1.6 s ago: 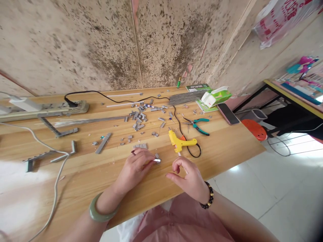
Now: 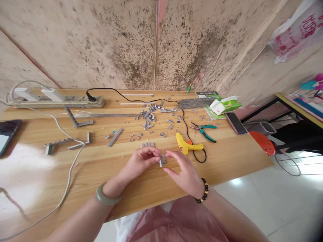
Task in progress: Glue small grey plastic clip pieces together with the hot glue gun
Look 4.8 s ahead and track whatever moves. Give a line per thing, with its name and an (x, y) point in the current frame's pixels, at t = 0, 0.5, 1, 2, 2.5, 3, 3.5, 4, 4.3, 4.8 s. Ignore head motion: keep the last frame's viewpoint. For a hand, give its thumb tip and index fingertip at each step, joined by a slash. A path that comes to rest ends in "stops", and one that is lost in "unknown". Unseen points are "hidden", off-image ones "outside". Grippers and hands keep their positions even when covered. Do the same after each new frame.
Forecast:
yellow hot glue gun: (184, 145) (184, 145) (184, 145) (184, 145) (184, 145) (182, 144) (186, 142) (179, 125) (180, 128) (177, 137)
small grey plastic clip piece: (161, 163) (160, 164) (163, 151) (156, 145) stops
left hand: (161, 159)/(159, 155) (159, 159)/(161, 150) (144, 141)/(145, 135) (147, 147)/(151, 140) (149, 148)/(151, 140) (149, 149)/(150, 144) (149, 148)/(152, 146) (150, 147)/(152, 147) (146, 143)/(145, 141) (148, 148)/(148, 143)
right hand: (167, 167)/(166, 152) (163, 168)/(160, 152) (164, 155)/(158, 140) (158, 147)/(148, 137) (160, 150)/(151, 139) (196, 153)/(188, 142) (194, 146)/(189, 138) (177, 131)/(180, 133) (178, 133)/(178, 131) (174, 140)/(174, 138)

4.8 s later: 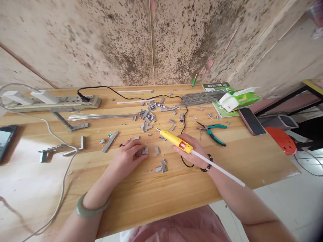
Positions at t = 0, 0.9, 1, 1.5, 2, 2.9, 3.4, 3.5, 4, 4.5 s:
yellow hot glue gun: (178, 143) (173, 153) (173, 153) (173, 153) (169, 155) (166, 159) (166, 158) (166, 158) (166, 158) (167, 156)
left hand: (146, 154)/(146, 147) (144, 153)/(146, 146) (144, 153)/(147, 146) (145, 154)/(147, 146) (144, 151)/(145, 146) (145, 153)/(149, 141) stops
right hand: (174, 147)/(175, 143) (170, 159)/(177, 163) (170, 158)/(177, 162) (170, 160)/(178, 163) (169, 160)/(172, 161) (167, 163)/(168, 164) (168, 163)/(166, 162) (168, 163)/(166, 162) (167, 164)/(166, 162) (166, 161)/(168, 161)

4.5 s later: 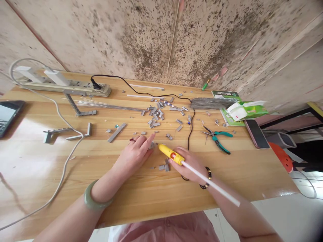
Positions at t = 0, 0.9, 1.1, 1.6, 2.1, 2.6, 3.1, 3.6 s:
yellow hot glue gun: (172, 155) (176, 150) (171, 157) (170, 157) (172, 155) (171, 157) (172, 155) (183, 148)
left hand: (152, 148)/(157, 135) (152, 149)/(149, 143) (152, 149)/(150, 144) (152, 148)/(151, 146) (152, 148)/(151, 145) (152, 148)/(151, 145) (152, 148)/(152, 145) (154, 147)/(154, 141)
right hand: (171, 160)/(172, 160) (173, 156)/(176, 157) (170, 161)/(171, 162) (170, 161)/(170, 162) (171, 160)/(172, 162) (171, 161)/(170, 163) (172, 159)/(172, 161) (180, 154)/(179, 157)

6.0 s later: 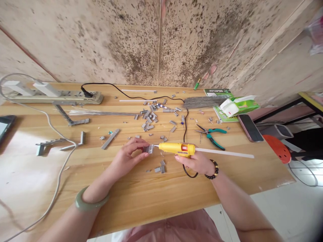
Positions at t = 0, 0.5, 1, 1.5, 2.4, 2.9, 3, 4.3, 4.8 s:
yellow hot glue gun: hidden (177, 153) (178, 152) (179, 151) (180, 151) (181, 151) (181, 149) (183, 148) (177, 154)

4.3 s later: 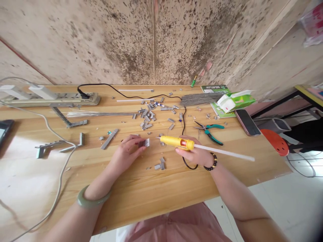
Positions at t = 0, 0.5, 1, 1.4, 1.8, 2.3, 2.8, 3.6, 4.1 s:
yellow hot glue gun: (178, 143) (179, 142) (185, 148) stops
small grey plastic clip piece: (162, 143) (162, 143) (161, 141) (159, 146) (164, 144) (164, 143) (154, 145) stops
left hand: (145, 147)/(146, 141) (146, 150)/(148, 147) stops
right hand: (176, 149)/(181, 152) (185, 147)/(184, 142) (162, 147)/(163, 144) (161, 146)/(157, 141) (165, 147)/(166, 150) (164, 148)/(164, 148) (155, 149)/(154, 147) stops

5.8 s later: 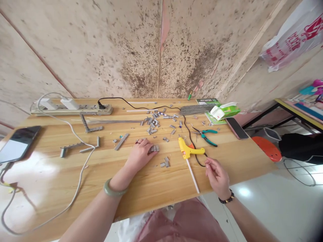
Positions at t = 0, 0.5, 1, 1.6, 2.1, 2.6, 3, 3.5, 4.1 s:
small grey plastic clip piece: (157, 148) (158, 148) (158, 148) (158, 148) (156, 138) (162, 144) (163, 147) stops
row of joined grey clip pieces: (153, 149) (153, 149) (151, 149) (151, 150) (151, 141) (156, 145) (157, 147) stops
left hand: (156, 151)/(154, 148) (155, 151)/(154, 146) (152, 151)/(152, 147) (153, 151)/(153, 148) (152, 144)/(151, 141) (156, 147)/(156, 144) (158, 149)/(158, 146) (156, 150)/(157, 144) (150, 151)/(153, 143)
right hand: (208, 166)/(206, 160) (207, 167)/(205, 162) (206, 167)/(205, 163) (207, 166)/(204, 162) (207, 165)/(204, 162) (207, 165)/(203, 163) (206, 166)/(203, 163) (206, 165)/(203, 162) (169, 156)/(164, 140)

